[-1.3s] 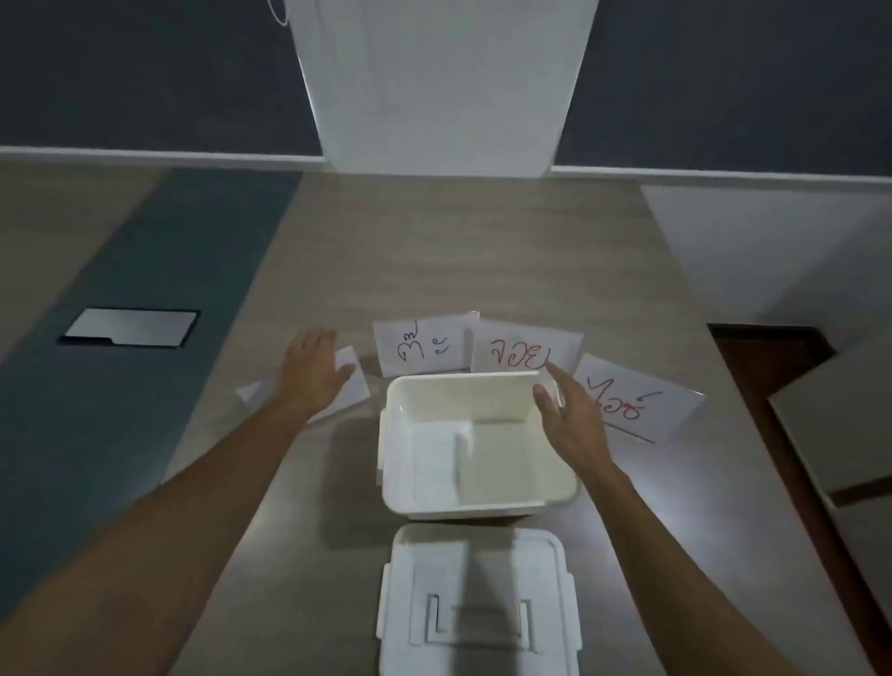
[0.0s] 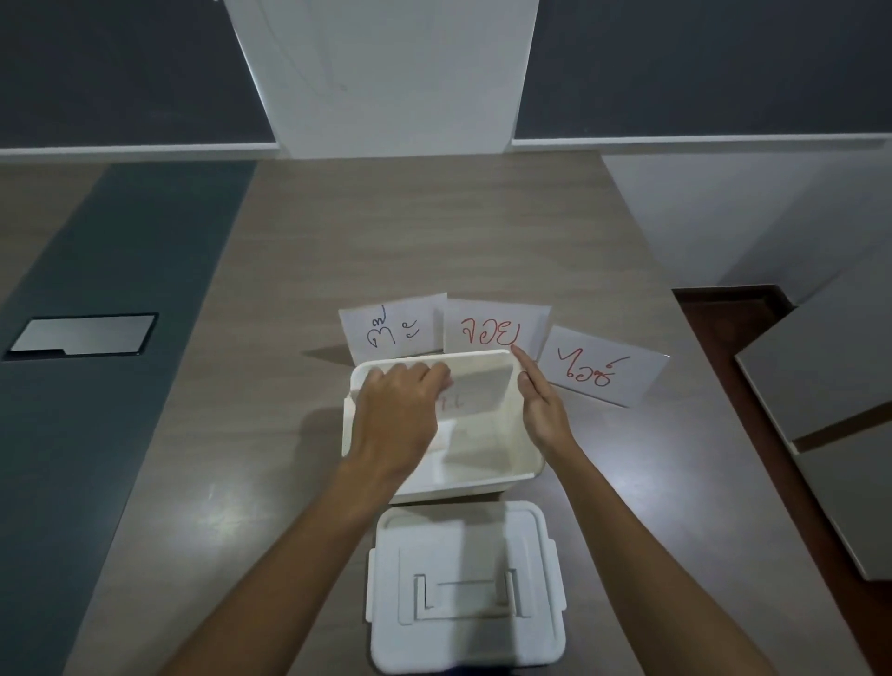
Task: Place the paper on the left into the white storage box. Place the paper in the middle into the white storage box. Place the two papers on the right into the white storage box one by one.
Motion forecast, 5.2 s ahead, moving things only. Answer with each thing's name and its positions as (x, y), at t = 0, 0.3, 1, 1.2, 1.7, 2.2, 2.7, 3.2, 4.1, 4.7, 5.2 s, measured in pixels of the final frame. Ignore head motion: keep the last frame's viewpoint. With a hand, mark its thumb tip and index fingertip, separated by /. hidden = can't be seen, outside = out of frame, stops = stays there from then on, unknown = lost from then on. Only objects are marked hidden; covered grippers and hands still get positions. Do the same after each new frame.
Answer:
white paper name card: (439, 404) (448, 464) (438, 489) (438, 489) (438, 489) hidden hidden hidden hidden hidden hidden
paper card with dark writing: (393, 328) (393, 328) (393, 328) (399, 324) (381, 279) (446, 436) (452, 475) hidden hidden hidden hidden
paper card with red writing จอย: (495, 329) (495, 329) (495, 329) (495, 329) (495, 329) (495, 329) (495, 329) (495, 329) (447, 408) (437, 464) hidden
white storage box: (443, 425) (443, 422) (442, 425) (440, 424) (441, 422) (442, 420) (441, 421) (444, 418) (443, 414) (444, 413) (462, 408)
left hand: (438, 377)/(434, 388) (449, 442)/(446, 450) (420, 323)/(412, 311) (408, 310)/(397, 285) (352, 274)/(352, 264) (417, 438)/(436, 424) (432, 417)/(431, 422) (355, 407)/(354, 372) (356, 404)/(355, 370) (356, 403)/(353, 370) (369, 399)/(367, 366)
right hand: (522, 375)/(511, 347) (523, 374)/(511, 348) (521, 377)/(510, 350) (520, 377)/(509, 348) (519, 377)/(509, 348) (520, 376)/(510, 349) (520, 376)/(510, 348) (495, 310)/(502, 275) (465, 399)/(452, 388) (452, 414)/(447, 418) (585, 359)/(596, 333)

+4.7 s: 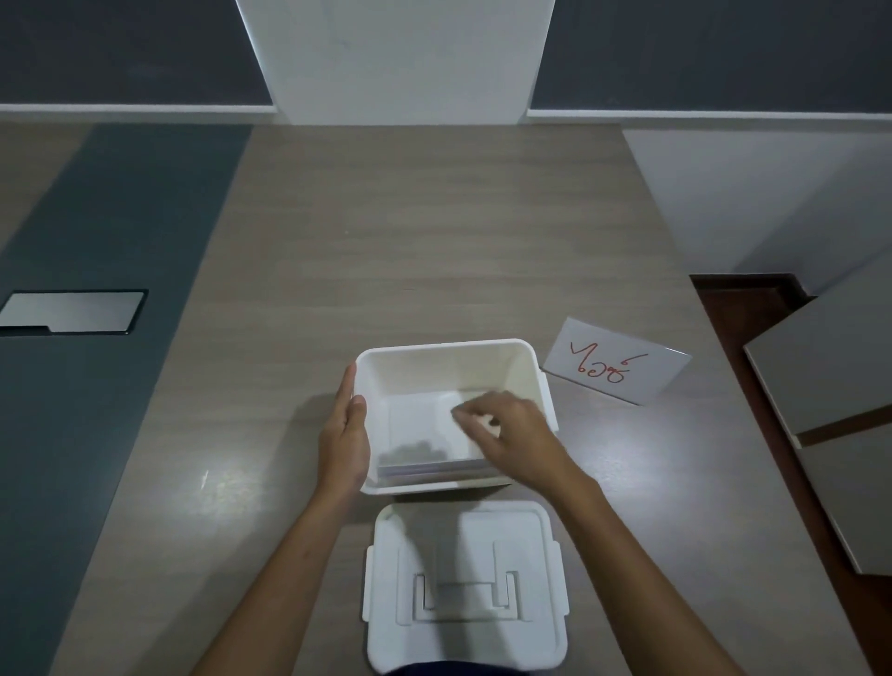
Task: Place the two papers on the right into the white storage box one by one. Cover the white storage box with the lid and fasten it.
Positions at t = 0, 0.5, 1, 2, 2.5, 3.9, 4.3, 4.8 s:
paper card with red writing ไอซ์: (613, 361) (615, 359) (542, 280) (458, 465) hidden hidden hidden hidden
white storage box: (453, 417) (474, 412) (479, 412) (473, 431) (473, 454) (473, 454) (461, 434) (459, 417)
white box lid: (466, 585) (466, 585) (466, 585) (466, 585) (466, 586) (465, 406) (460, 397) (459, 382)
left hand: (357, 397)/(355, 362) (371, 393)/(370, 358) (374, 392)/(371, 356) (361, 382)/(374, 386) (410, 567)/(387, 560) (402, 394)/(372, 369) (393, 382)/(385, 388) (392, 360)/(360, 373)
right hand: (460, 415)/(455, 417) (603, 355)/(616, 328) (561, 284)/(562, 275) (485, 449)/(484, 435) (546, 554)/(572, 539) (525, 395)/(555, 374) (515, 380)/(547, 360) (515, 370)/(550, 386)

